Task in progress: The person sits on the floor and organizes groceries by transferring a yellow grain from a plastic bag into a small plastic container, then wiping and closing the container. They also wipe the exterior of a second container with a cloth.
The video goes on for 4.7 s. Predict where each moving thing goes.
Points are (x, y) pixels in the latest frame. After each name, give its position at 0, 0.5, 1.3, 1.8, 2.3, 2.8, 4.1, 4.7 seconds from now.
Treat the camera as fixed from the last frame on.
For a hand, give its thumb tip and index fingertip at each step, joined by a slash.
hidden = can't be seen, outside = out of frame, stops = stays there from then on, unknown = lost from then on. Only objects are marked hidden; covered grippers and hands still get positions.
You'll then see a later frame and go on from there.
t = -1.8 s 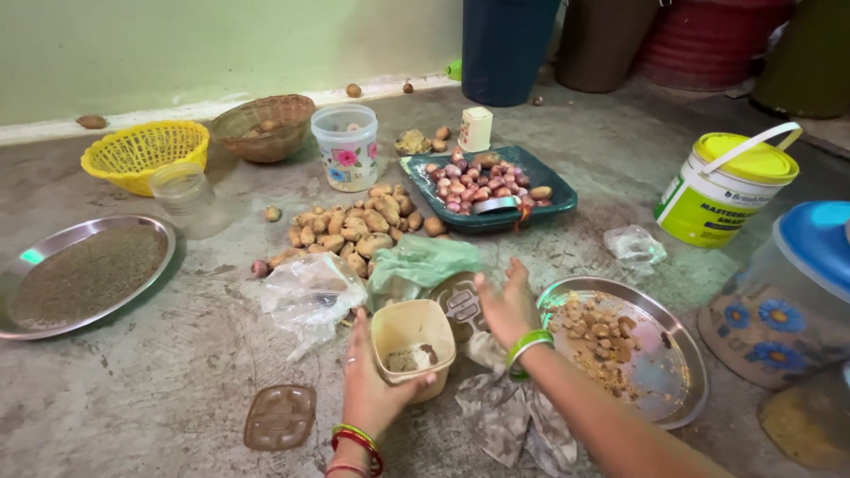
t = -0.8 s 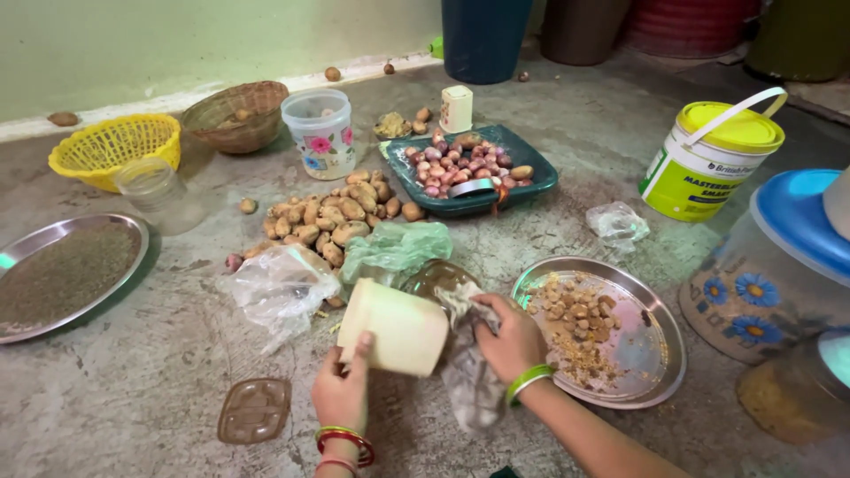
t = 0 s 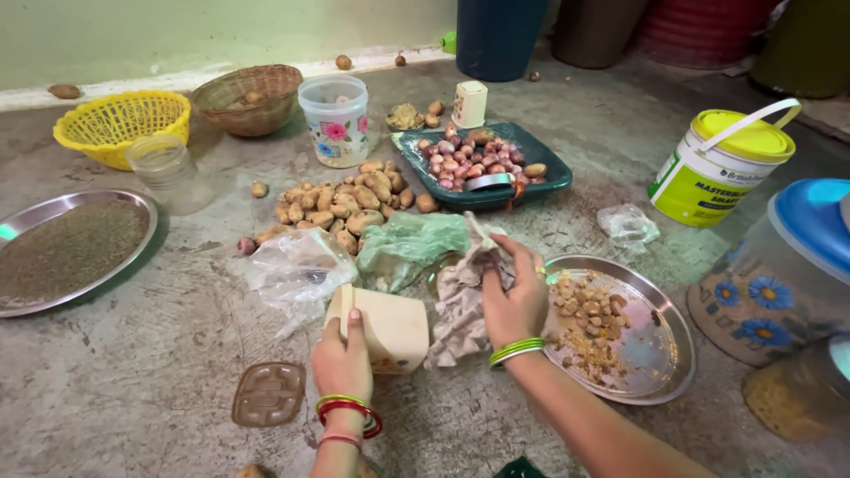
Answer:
cream plastic container with floral print: (382, 331) (368, 329) (349, 312) (358, 307) (338, 313) hidden (355, 313) (363, 328)
dirty grey-white cloth: (465, 295) (365, 300) (372, 292) (407, 329) (378, 326) (393, 325) (404, 344) (381, 336)
left hand: (354, 311)/(338, 317) (341, 305)/(355, 316) (350, 300)/(360, 305) (381, 295)/(386, 303) (362, 296)/(371, 315) (336, 313)/(353, 321) (365, 296)/(369, 302) (349, 300)/(353, 305)
right hand: (492, 267)/(497, 237) (369, 325)/(367, 313) (377, 323)/(376, 308) (401, 282)/(404, 288) (382, 287)/(381, 293) (358, 342)/(360, 340) (379, 280)/(385, 297) (393, 305)/(399, 311)

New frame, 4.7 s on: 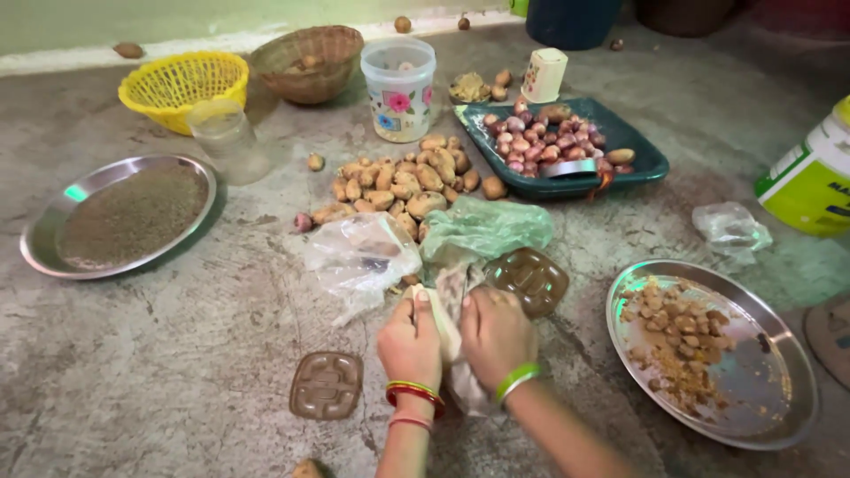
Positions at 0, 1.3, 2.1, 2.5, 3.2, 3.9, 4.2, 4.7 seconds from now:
cream plastic container with floral print: (433, 323) (393, 295) (394, 306) (393, 301) (392, 298) (404, 314) (395, 307) (403, 307)
dirty grey-white cloth: (460, 339) (432, 272) (437, 295) (437, 272) (449, 321) (451, 337) (430, 316) (461, 331)
left hand: (420, 291)/(422, 295) (399, 287)/(414, 284) (424, 279)/(436, 298) (417, 284)/(419, 294) (421, 288)/(414, 288) (399, 291)/(396, 286) (384, 290)/(376, 285) (417, 290)/(421, 292)
right hand: (468, 301)/(471, 305) (434, 294)/(434, 265) (438, 291)/(436, 284) (436, 290)/(440, 305) (439, 261)/(441, 278) (450, 277)/(452, 286) (433, 282)/(442, 287) (437, 259)/(441, 276)

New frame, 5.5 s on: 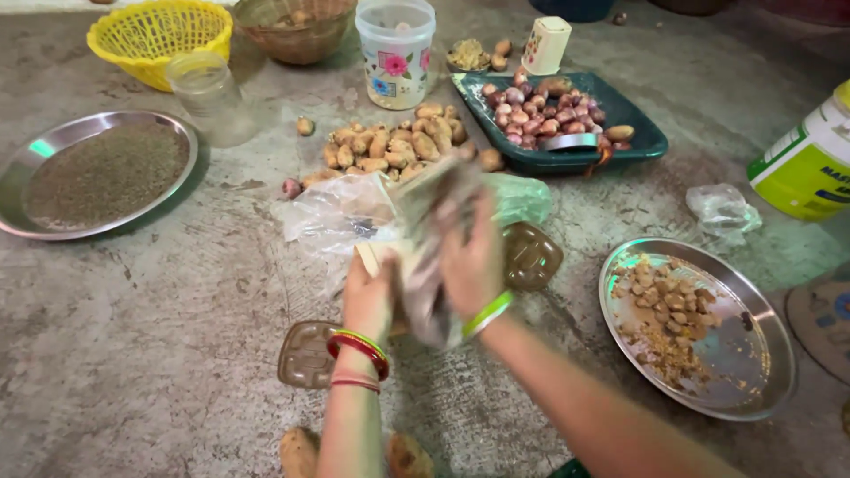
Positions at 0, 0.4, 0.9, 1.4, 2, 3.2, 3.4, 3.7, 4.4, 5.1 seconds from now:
cream plastic container with floral print: (386, 272) (373, 267) (388, 252) (393, 272) (407, 285) (437, 278) (413, 301) (407, 284) (427, 260) (456, 265)
dirty grey-white cloth: (436, 246) (425, 295) (435, 253) (438, 293) (474, 309) (397, 239) (392, 253) (392, 235) (505, 247) (434, 243)
left hand: (388, 263)/(391, 258) (387, 245)/(395, 249) (388, 249)/(384, 257) (426, 265)/(411, 269) (428, 268)/(405, 267) (385, 264)/(387, 267) (383, 266)/(386, 275) (404, 260)/(398, 274) (471, 290)/(408, 230) (433, 274)/(387, 212)
right hand: (446, 205)/(474, 176) (398, 243)/(404, 239) (423, 273)/(430, 280) (449, 244)/(447, 270) (509, 262)/(501, 285) (400, 255)/(402, 246) (394, 250)/(397, 252) (415, 228)/(411, 241) (544, 194)/(539, 200) (422, 316)/(432, 279)

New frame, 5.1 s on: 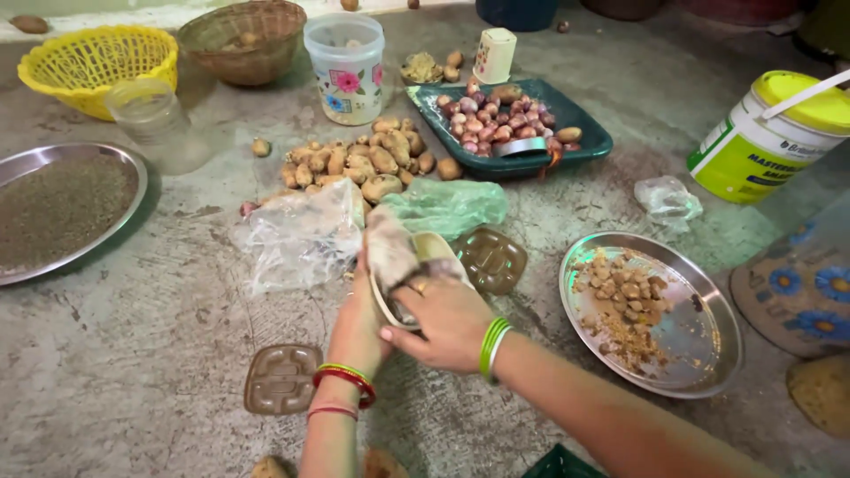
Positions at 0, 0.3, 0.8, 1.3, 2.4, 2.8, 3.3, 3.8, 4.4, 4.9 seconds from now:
cream plastic container with floral print: (420, 279) (411, 279) (380, 276) (368, 271) (374, 276) (371, 280) (377, 287) (374, 278) (366, 275) (329, 280)
dirty grey-white cloth: (396, 259) (442, 249) (342, 364) (361, 344) hidden hidden hidden hidden hidden (420, 325)
left hand: (397, 290)/(348, 231) (401, 314)/(367, 260) (310, 268)/(346, 252) (298, 257)/(331, 241) (305, 271)/(358, 251) (308, 270)/(347, 250) (316, 268)/(353, 249) (314, 263)/(352, 246) (315, 263)/(340, 247) (284, 269)/(294, 263)
right hand: (388, 334)/(397, 295) (407, 313)/(399, 277) (331, 340)/(321, 300) (369, 327)/(337, 276) (340, 307)/(339, 281) (336, 331)/(322, 293) (340, 318)/(328, 286) (340, 309)/(328, 276) (335, 302)/(328, 272) (449, 357)/(427, 340)

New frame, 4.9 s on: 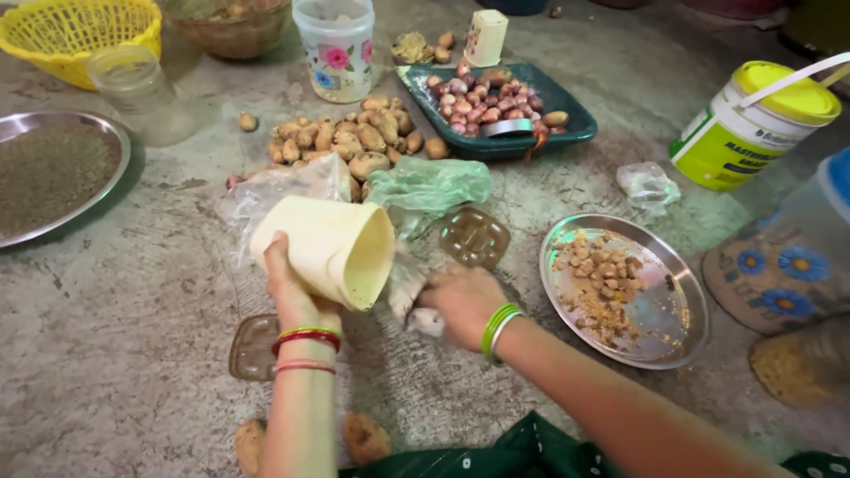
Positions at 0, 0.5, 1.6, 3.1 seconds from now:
cream plastic container with floral print: (325, 250) (370, 243) (326, 274) (326, 274)
dirty grey-white cloth: (414, 295) hidden (472, 320) (472, 320)
green plastic bag: (428, 187) (428, 187) (441, 175) (488, 190)
left hand: (283, 234)/(291, 231) (300, 251)/(361, 244) (410, 214)/(397, 194) (453, 210)/(435, 190)
right hand: (443, 322)/(421, 306) (375, 300)/(385, 244) (439, 233)/(438, 196) (499, 237)/(492, 228)

